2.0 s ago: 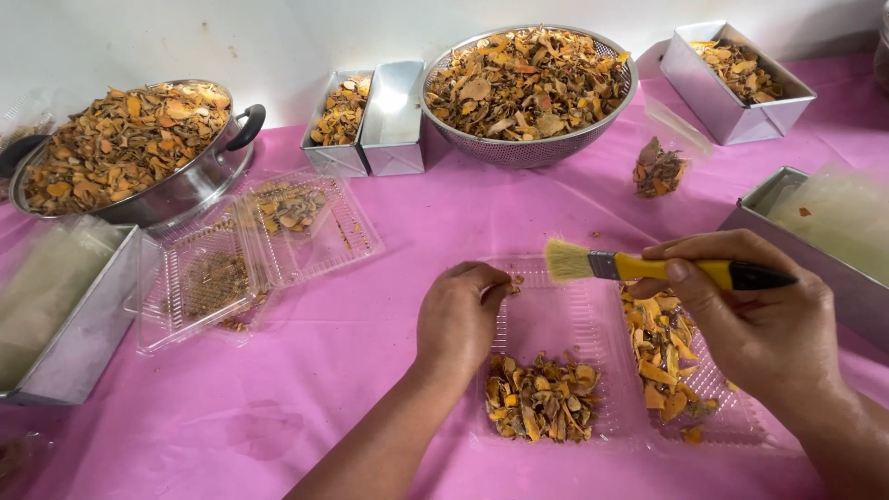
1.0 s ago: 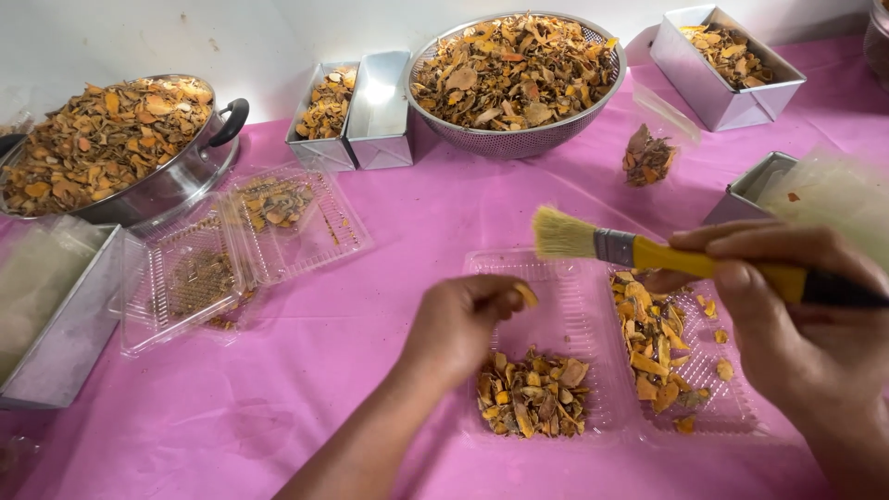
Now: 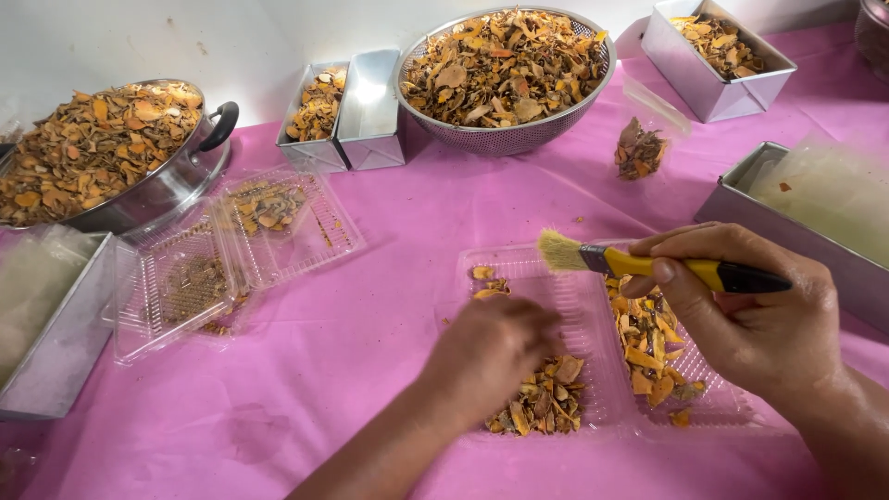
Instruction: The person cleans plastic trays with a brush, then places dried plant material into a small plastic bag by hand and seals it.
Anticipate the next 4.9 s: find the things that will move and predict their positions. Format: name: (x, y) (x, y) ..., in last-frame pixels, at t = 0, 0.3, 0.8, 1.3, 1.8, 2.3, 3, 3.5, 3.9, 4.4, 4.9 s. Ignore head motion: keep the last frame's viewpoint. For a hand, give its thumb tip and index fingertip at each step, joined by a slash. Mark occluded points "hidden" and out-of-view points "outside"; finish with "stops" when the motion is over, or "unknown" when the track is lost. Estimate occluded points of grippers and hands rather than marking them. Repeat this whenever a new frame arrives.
yellow-handled paintbrush: (656, 267) (647, 269) (647, 275) (650, 274) (630, 311) (638, 302) (648, 280) (641, 278) (642, 279) (656, 279) (652, 289)
flat orange dried root slice: hidden hidden hidden (565, 355) (512, 287) (510, 287) (508, 287) (496, 291) (496, 291) hidden hidden
left hand: (562, 346)/(561, 349) (564, 393)/(561, 395) (549, 393)/(560, 389) (559, 359)/(568, 355) (503, 286)/(504, 274) (508, 283)/(506, 270) (481, 317)/(516, 295) (481, 394)/(500, 409) (500, 394)/(512, 404) (504, 340)/(519, 314) (486, 293)/(489, 261)
right hand: (658, 265)/(648, 260) (650, 265)/(640, 259) (646, 270)/(632, 264) (654, 269)/(640, 267) (637, 299)/(621, 300) (675, 302)/(658, 288) (649, 283)/(641, 274) (643, 275)/(632, 272) (643, 278)/(634, 272) (663, 283)/(650, 271) (686, 292)/(663, 288)

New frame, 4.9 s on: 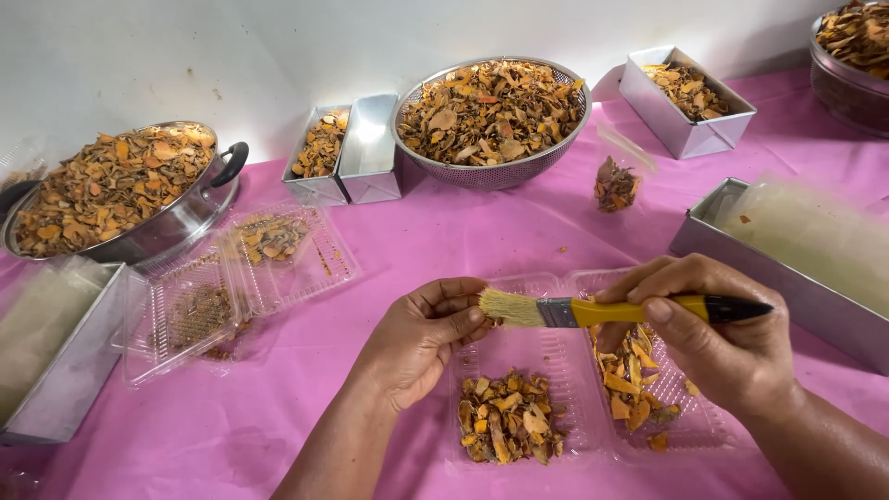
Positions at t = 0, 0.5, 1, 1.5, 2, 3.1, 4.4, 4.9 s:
yellow-handled paintbrush: (622, 311) (617, 301) (625, 288) (629, 286) (607, 335) (625, 300) (602, 317) (623, 303)
left hand: (479, 318)/(482, 287) (472, 306)/(475, 283) (474, 313)/(490, 285) (505, 420)/(530, 440) (496, 324)/(496, 328) (502, 383)/(509, 376) (480, 304)/(480, 295) (471, 314)/(481, 315)
right hand: (651, 314)/(633, 311) (637, 303)/(624, 301) (633, 283)/(626, 282) (637, 278)/(629, 281) (641, 338)/(625, 321) (627, 299)/(618, 300) (623, 311)/(609, 313) (628, 295)/(622, 298)

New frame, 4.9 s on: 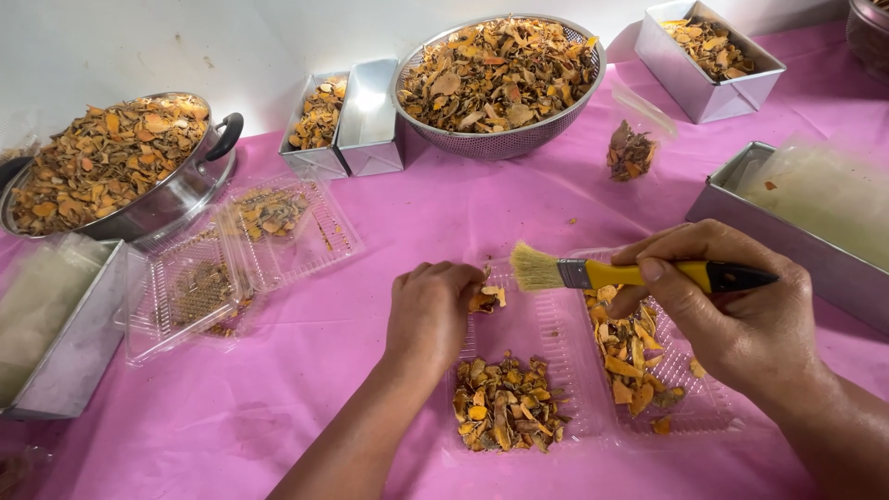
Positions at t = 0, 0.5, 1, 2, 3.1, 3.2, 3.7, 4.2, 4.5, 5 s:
yellow-handled paintbrush: (639, 275) (639, 270) (636, 268) (640, 251) (648, 258) (649, 258) (623, 306) (647, 263) (648, 269) (604, 299)
left hand: (477, 288)/(487, 289) (475, 433)/(485, 427) (478, 434)/(498, 434) (487, 292)/(489, 281) (473, 396)/(477, 415) (469, 392)/(481, 414) (492, 317)/(500, 309) (473, 295)/(476, 291) (461, 295)/(471, 307) (494, 407)/(494, 415)
right hand: (645, 266)/(638, 269) (643, 261)/(639, 267) (642, 259)/(636, 263) (676, 241)/(666, 249) (663, 236)/(661, 251) (664, 235)/(663, 251) (642, 303)/(628, 304) (654, 247)/(649, 261) (653, 257)/(647, 262) (600, 298)/(597, 303)

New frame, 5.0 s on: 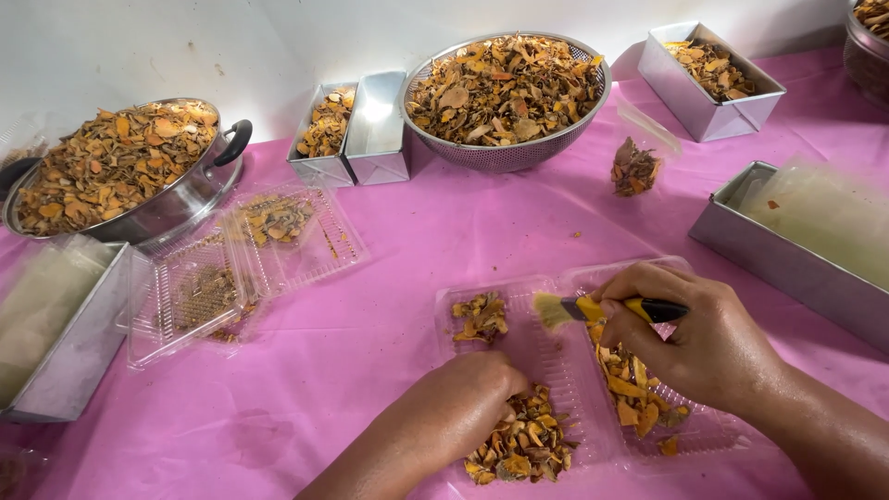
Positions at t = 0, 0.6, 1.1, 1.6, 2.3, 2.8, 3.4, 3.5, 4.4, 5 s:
yellow-handled paintbrush: (611, 310) (621, 294) (676, 306) (647, 285) (594, 279) (603, 282) (612, 294) (620, 296) (619, 337) (643, 278)
left hand: (498, 415)/(498, 424) (513, 397)/(514, 396) (509, 320)/(506, 307) (497, 310)/(498, 302) (477, 334)/(510, 304) (528, 438)/(546, 432) (486, 445)/(494, 455) (502, 443)/(502, 453) (495, 332)/(507, 322) (472, 318)/(463, 313)
right hand: (607, 309)/(605, 314) (623, 293)/(617, 302) (699, 291)/(680, 303) (667, 261)/(657, 276) (589, 297)/(589, 283) (602, 302)/(597, 278) (619, 307)/(604, 292) (624, 305)/(607, 288) (644, 337)/(630, 326) (642, 271)/(633, 273)

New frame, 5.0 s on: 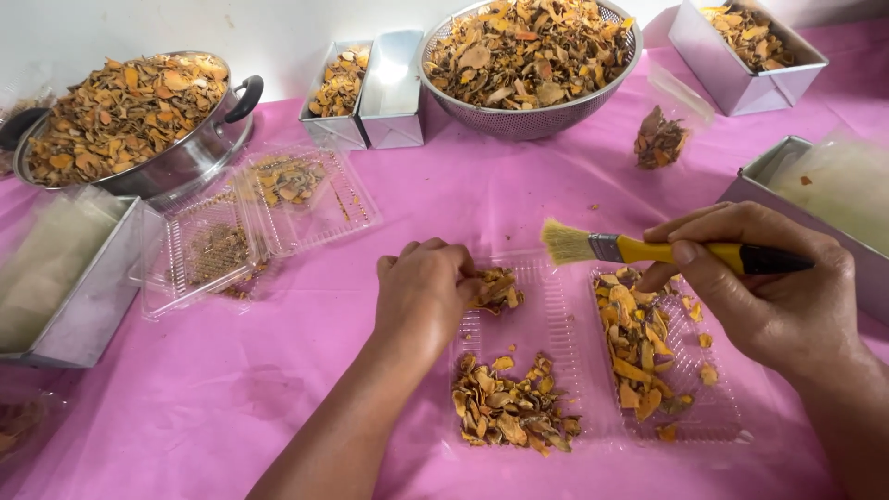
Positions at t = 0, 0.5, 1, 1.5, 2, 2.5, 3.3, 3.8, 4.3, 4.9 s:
yellow-handled paintbrush: (670, 253) (667, 257) (681, 276) (658, 279) (600, 267) (597, 265) (611, 270) (640, 262) (637, 327) (668, 241)
left hand: (484, 291)/(474, 286) (464, 375)/(498, 382) (508, 310)/(521, 298) (482, 267)/(492, 261) (499, 325)/(530, 319) (538, 357)/(538, 350) (537, 385)/(520, 378) (527, 355)/(547, 353) (502, 328)/(525, 303) (501, 270)/(494, 259)
right hand: (670, 245)/(659, 248) (672, 251)/(661, 255) (701, 279)/(686, 273) (656, 274)/(643, 278) (600, 288)/(593, 275) (601, 288)/(590, 276) (610, 292)/(605, 275) (645, 276)/(626, 256) (652, 318)/(618, 307) (692, 220)/(689, 233)

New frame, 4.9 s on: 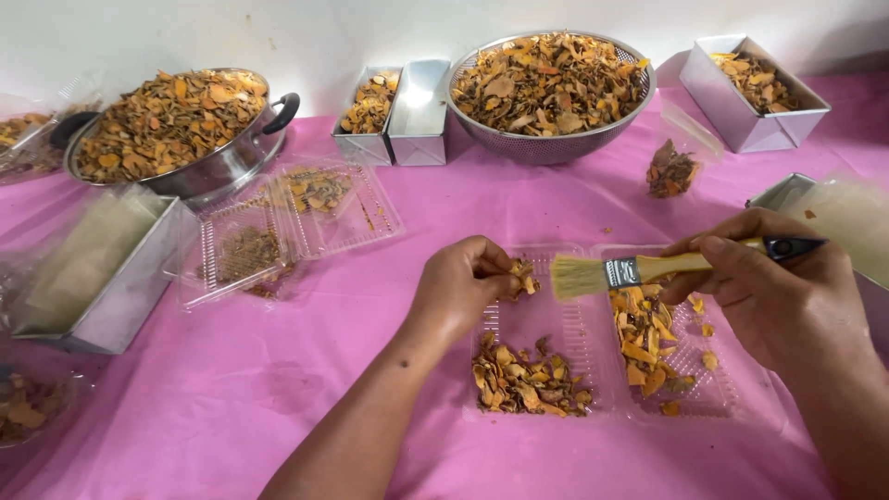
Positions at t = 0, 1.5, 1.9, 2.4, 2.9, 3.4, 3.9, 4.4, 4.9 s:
yellow-handled paintbrush: (681, 262) (566, 349) (566, 349) (566, 349) (566, 349) (566, 349) (567, 349) (617, 305) (616, 295)
left hand: (518, 284)/(513, 273) (529, 331)/(535, 337) (522, 324)/(516, 336) (518, 320)/(509, 336) (522, 322)/(526, 331) (502, 332)/(536, 330) (496, 311)/(513, 319) (491, 305)/(507, 308) (514, 364)/(540, 379)
right hand: (704, 244)/(701, 256) (780, 492)/(734, 444) (784, 497)/(731, 452) (812, 499)/(756, 451) (792, 499)/(768, 463) (656, 397)/(611, 376) (599, 388)/(565, 392) (617, 330)/(612, 304) (624, 308)/(621, 292)

